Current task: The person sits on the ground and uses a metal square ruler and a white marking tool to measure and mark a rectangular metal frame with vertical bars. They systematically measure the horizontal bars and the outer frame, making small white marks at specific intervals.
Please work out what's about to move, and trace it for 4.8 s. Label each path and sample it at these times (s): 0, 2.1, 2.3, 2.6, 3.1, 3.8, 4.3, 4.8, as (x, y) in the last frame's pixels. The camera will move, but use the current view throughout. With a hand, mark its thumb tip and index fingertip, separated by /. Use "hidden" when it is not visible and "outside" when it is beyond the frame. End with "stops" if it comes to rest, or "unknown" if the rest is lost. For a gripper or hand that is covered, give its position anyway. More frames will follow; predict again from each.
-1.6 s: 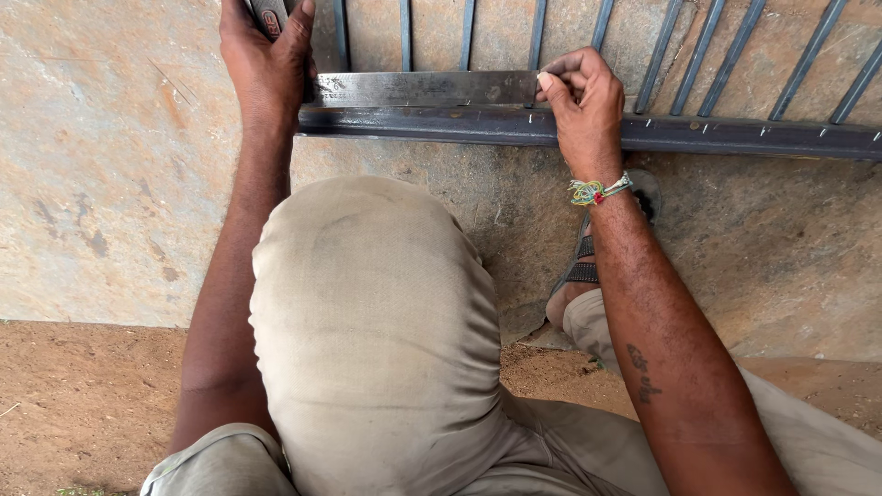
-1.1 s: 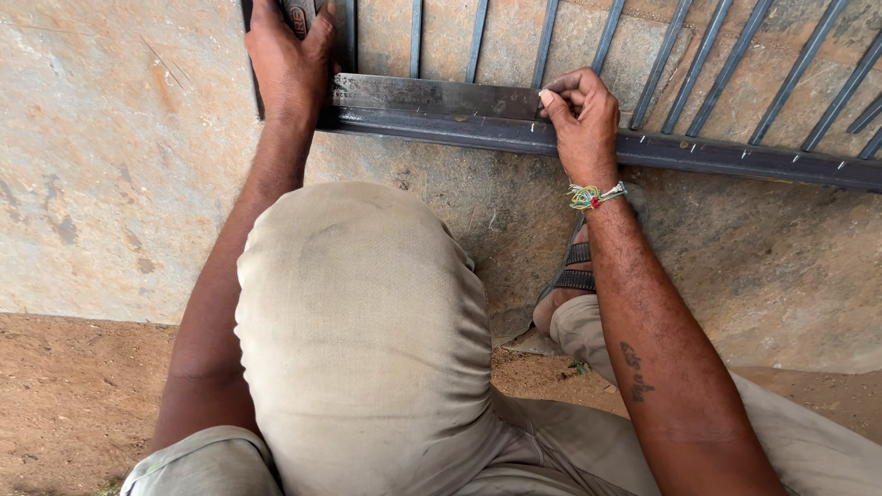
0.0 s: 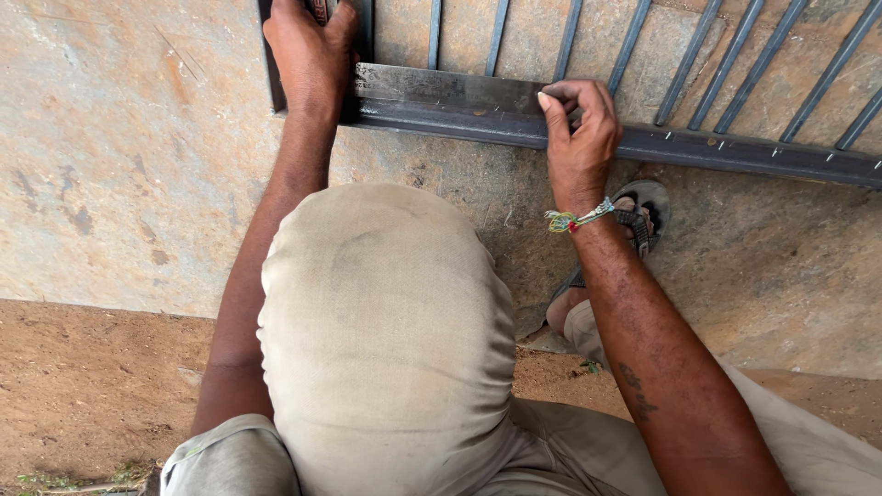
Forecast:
metal try square: (441, 88) (444, 83) (444, 83) (446, 82) (446, 75) (450, 64) (443, 55) (424, 47)
small white chalk piece: (569, 113) hidden hidden (510, 106) hidden hidden (583, 69) (549, 57)
right hand: (546, 95)/(552, 96) (507, 112)/(519, 116) (509, 111)/(520, 113) (511, 109)/(522, 113) (508, 107)/(521, 111) (509, 112)/(521, 114) (586, 66)/(594, 70) (562, 46)/(559, 39)

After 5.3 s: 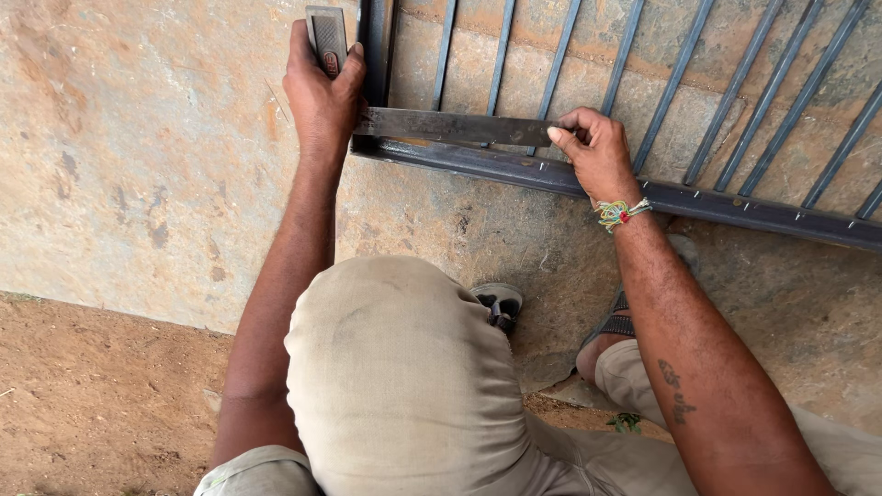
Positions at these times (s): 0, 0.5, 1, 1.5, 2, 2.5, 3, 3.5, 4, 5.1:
small white chalk piece: (554, 132) (566, 128) (579, 124) (592, 120) (582, 130) (561, 154) (555, 154) (556, 129) (503, 157) (491, 156)
left hand: (356, 49)/(328, 30) (354, 48)/(316, 22) (362, 53)/(314, 18) (361, 53)/(320, 23) (367, 49)/(328, 10) (362, 46)/(318, 13) (359, 51)/(313, 10) (361, 48)/(319, 15) (360, 47)/(330, 25) (366, 47)/(339, 31)
right hand: (550, 132)/(557, 135) (543, 147)/(551, 148) (546, 149)/(553, 149) (585, 128)/(580, 113) (583, 127)/(576, 120) (563, 148)/(558, 140) (559, 150)/(553, 139) (559, 120)/(557, 119) (509, 157)/(508, 151) (495, 160)/(503, 162)

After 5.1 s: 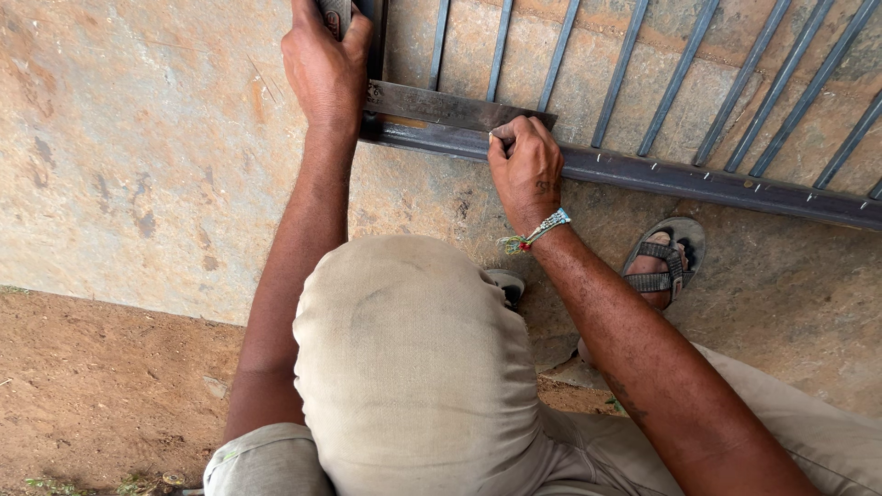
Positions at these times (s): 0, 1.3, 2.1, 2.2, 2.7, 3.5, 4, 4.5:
metal try square: (444, 109) (422, 84) (381, 100) (388, 100) (388, 101) stops
small white chalk piece: (491, 135) (509, 102) (519, 97) (512, 99) (509, 118) (512, 121) (471, 122) (448, 124)
left hand: (356, 17)/outside (295, 26)/(237, 17) (263, 20)/(230, 5) (272, 17)/(242, 5) (278, 12)/outside (286, 5)/outside (292, 4)/outside (290, 8)/outside
right hand: (495, 139)/(504, 142) (515, 103)/(525, 102) (524, 94)/(522, 87) (520, 97)/(519, 90) (514, 104)/(511, 97) (518, 104)/(516, 97) (480, 122)/(480, 115) (451, 130)/(459, 130)

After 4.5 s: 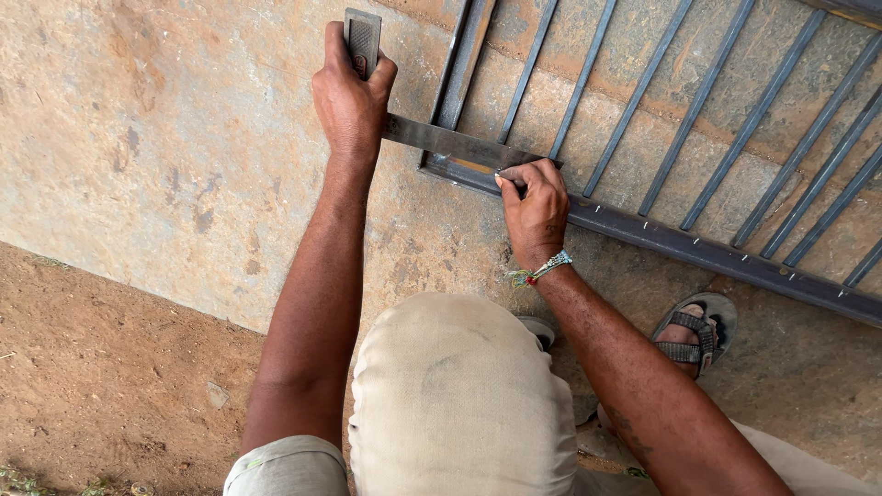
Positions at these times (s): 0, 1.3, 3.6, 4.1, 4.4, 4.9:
metal try square: (452, 143) (454, 140) outside (467, 0) (462, 4) (469, 9)
left hand: (378, 55)/(353, 32) (378, 51)/(348, 29) outside outside outside outside

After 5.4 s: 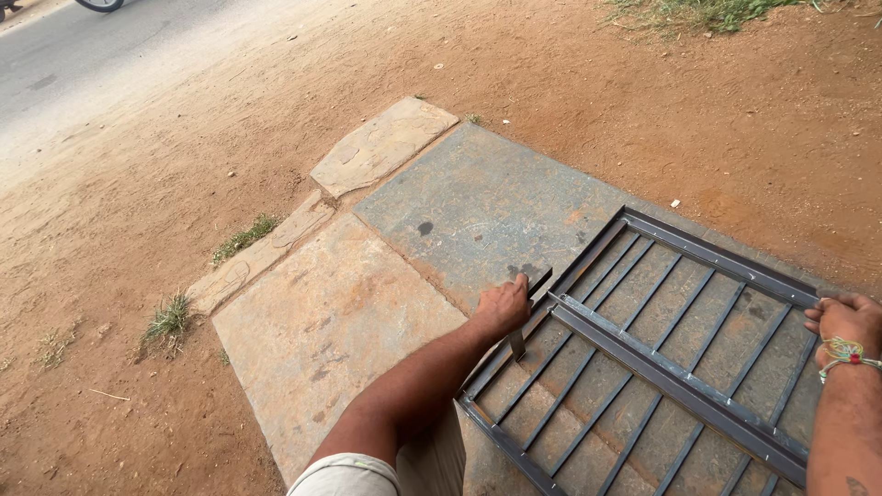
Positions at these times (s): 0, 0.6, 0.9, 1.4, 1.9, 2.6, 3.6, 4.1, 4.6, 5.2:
metal try square: (515, 339) (567, 343) (631, 378) (640, 427) (647, 425) (649, 427) (653, 421) stops
small white chalk piece: hidden hidden hidden hidden hidden hidden hidden (756, 477) (720, 443) (717, 441)
left hand: (528, 301)/(517, 290) (559, 291)/(540, 290) (626, 315)/(609, 312) (613, 367)/(609, 369) (611, 366)/(613, 367) (621, 381)/(611, 370) stops
right hand: (821, 285)/(821, 278) (850, 291)/(855, 290) (865, 305)/(866, 297) outside outside (736, 472)/(736, 476) (738, 461)/(744, 466) (760, 464)/(758, 452) (724, 435)/(723, 426) (717, 427)/(719, 425)

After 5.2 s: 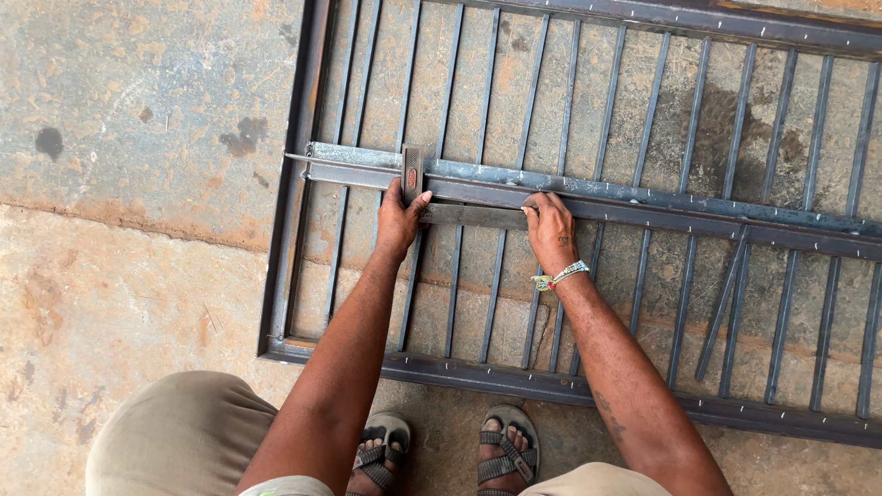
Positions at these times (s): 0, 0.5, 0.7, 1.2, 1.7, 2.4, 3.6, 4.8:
small white chalk piece: (525, 208) (525, 208) (525, 208) (524, 205) (530, 209) (516, 200) (489, 198) (488, 197)
left hand: (433, 191)/(414, 176) (435, 189)/(415, 175) (435, 189)/(416, 175) (435, 190)/(414, 176) (439, 188)/(418, 173) (460, 180)/(429, 161) (449, 176)/(416, 158) (450, 181)/(420, 161)
right hand: (521, 195)/(522, 191) (520, 196)/(522, 191) (519, 196)/(520, 192) (520, 191)/(523, 185) (525, 197)/(527, 194) (506, 191)/(510, 187) (480, 184)/(484, 181) (483, 182)/(486, 179)

